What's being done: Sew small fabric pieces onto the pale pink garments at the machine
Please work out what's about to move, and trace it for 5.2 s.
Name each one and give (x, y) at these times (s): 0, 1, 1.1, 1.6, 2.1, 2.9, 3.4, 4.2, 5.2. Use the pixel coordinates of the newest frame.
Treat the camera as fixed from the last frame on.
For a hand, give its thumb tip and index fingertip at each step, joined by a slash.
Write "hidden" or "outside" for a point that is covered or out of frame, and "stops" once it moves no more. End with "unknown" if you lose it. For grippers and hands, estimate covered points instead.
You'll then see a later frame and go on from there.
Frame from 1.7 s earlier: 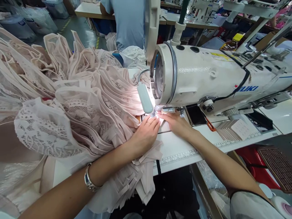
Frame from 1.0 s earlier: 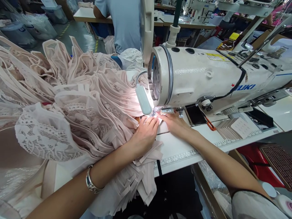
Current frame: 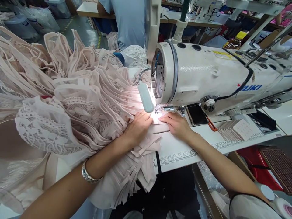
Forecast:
pale pink lace garment: (130, 116) (129, 117) (129, 117) (129, 116) (130, 115) (131, 112) (130, 104) stops
small pale pink fabric piece: (156, 118) (159, 118) (159, 118) (158, 118) (158, 116) (159, 111) (161, 118) stops
left hand: (151, 120)/(151, 125) (150, 124)/(156, 124) (148, 124)/(156, 123) (149, 123)/(155, 119) (151, 121)/(152, 122) (147, 120)/(149, 119) (151, 117)/(153, 113) stops
right hand: (168, 121)/(158, 120) (167, 124)/(158, 128) (167, 123)/(158, 127) (167, 122)/(157, 123) (168, 121)/(156, 118) (167, 117)/(161, 111) (169, 119)/(159, 115) (171, 121)/(158, 115) (168, 119)/(157, 113)

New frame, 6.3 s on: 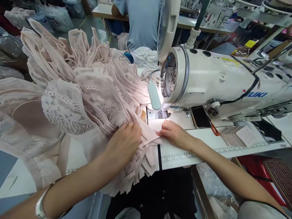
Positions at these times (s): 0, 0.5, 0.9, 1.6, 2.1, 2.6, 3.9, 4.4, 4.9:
pale pink lace garment: (135, 122) (132, 122) (135, 114) (138, 113) (137, 114) (139, 117) (137, 121) stops
small pale pink fabric piece: (247, 136) (247, 136) (246, 130) (171, 118) (167, 122) (165, 124) (164, 120) stops
left hand: (138, 136)/(135, 140) (150, 137)/(160, 129) (151, 131)/(155, 129) (154, 128)/(160, 123) (155, 128)/(161, 122) (155, 128)/(165, 123) (160, 128)/(164, 122) stops
right hand: (160, 134)/(159, 138) (169, 132)/(170, 128) (241, 132)/(241, 135) (176, 118)/(173, 119) (173, 126)/(170, 127) (167, 119)/(167, 122) (169, 120)/(160, 117) (169, 120)/(160, 116) (170, 120)/(161, 118)

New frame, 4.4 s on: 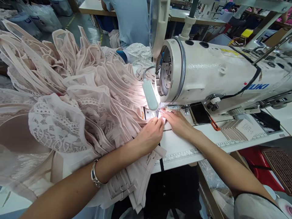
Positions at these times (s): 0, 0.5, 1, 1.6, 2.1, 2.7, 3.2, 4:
pale pink lace garment: (135, 122) (134, 120) (133, 119) (133, 117) (132, 114) stops
left hand: (159, 127)/(163, 119) (158, 126)/(162, 119) (158, 125)/(163, 117) (157, 123)/(162, 118) (155, 120)/(156, 121) (155, 120)/(157, 117) (157, 120)/(158, 123) (159, 126)/(157, 122)
right hand: (167, 118)/(159, 114) (168, 118)/(160, 117) (168, 117)/(160, 116) (169, 117)/(160, 116) (170, 120)/(159, 119) (168, 119)/(159, 111) (170, 119)/(161, 120) (169, 122)/(160, 125)

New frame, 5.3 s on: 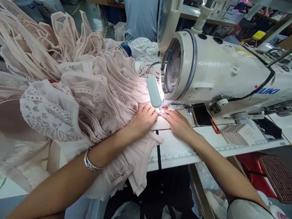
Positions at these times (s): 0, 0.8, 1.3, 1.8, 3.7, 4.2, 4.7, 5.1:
pile of pale pink lace garments: (78, 72) (78, 72) (78, 72) (78, 72) (78, 72) (95, 73) (77, 68) (78, 67)
pale pink lace garment: (133, 106) (138, 102) (136, 97) (137, 97) (137, 100) hidden hidden hidden
small pale pink fabric piece: (161, 113) (165, 109) (165, 119) (165, 119) hidden hidden hidden hidden
left hand: (155, 116)/(156, 117) (155, 113)/(155, 113) (157, 113)/(158, 108) (156, 113)/(159, 108) (90, 37)/(98, 37) (140, 70)/(138, 67) (100, 12)/(94, 5) (138, 134)/(136, 129)
right hand: (172, 120)/(158, 114) (170, 114)/(164, 110) (172, 118)/(163, 112) (172, 118)/(161, 112) (173, 116)/(166, 112) (174, 117)/(167, 118) (173, 117)/(166, 117) (155, 131)/(147, 126)

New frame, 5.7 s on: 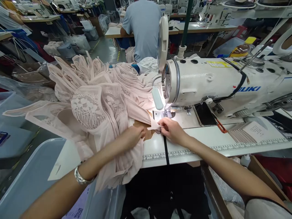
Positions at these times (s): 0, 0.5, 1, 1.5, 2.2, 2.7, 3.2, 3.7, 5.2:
pale pink lace garment: (137, 113) (135, 108) (140, 112) (141, 116) (144, 114) (143, 116) (144, 116) (144, 118) (144, 116)
small pale pink fabric piece: (255, 131) (255, 131) (257, 125) (179, 118) (170, 122) (169, 123) (169, 122) (169, 120) (170, 118)
left hand: (144, 131)/(143, 138) (145, 124)/(149, 121) (150, 123)/(161, 121) (157, 126)/(168, 123) (163, 126)/(167, 122) (162, 128)/(168, 123) (162, 125)/(168, 122) (165, 126)/(171, 121) (165, 123)/(168, 116)
right hand: (160, 127)/(162, 129) (217, 126)/(216, 127) (255, 124)/(253, 129) (187, 120)/(182, 118) (173, 121)/(173, 122) (170, 117)/(171, 120) (170, 120)/(166, 121) (175, 119)/(166, 117) (174, 117)/(165, 116)

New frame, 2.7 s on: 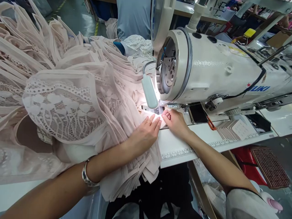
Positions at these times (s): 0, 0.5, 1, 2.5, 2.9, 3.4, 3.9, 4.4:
small pale pink fabric piece: (161, 121) (161, 120) (161, 117) (162, 115) (161, 114) stops
left hand: (153, 128)/(161, 122) (154, 125)/(160, 121) (157, 126)/(163, 119) (157, 122)/(161, 114) (152, 118)/(153, 120) (147, 116)/(149, 121) (150, 118)/(155, 118) (156, 119)/(155, 122)
right hand: (163, 115)/(164, 118) (163, 119)/(158, 119) (168, 117)/(157, 114) (167, 115)/(157, 112) (170, 116)/(160, 116) (169, 118)/(159, 116) (170, 115)/(161, 115) (170, 117)/(160, 120)

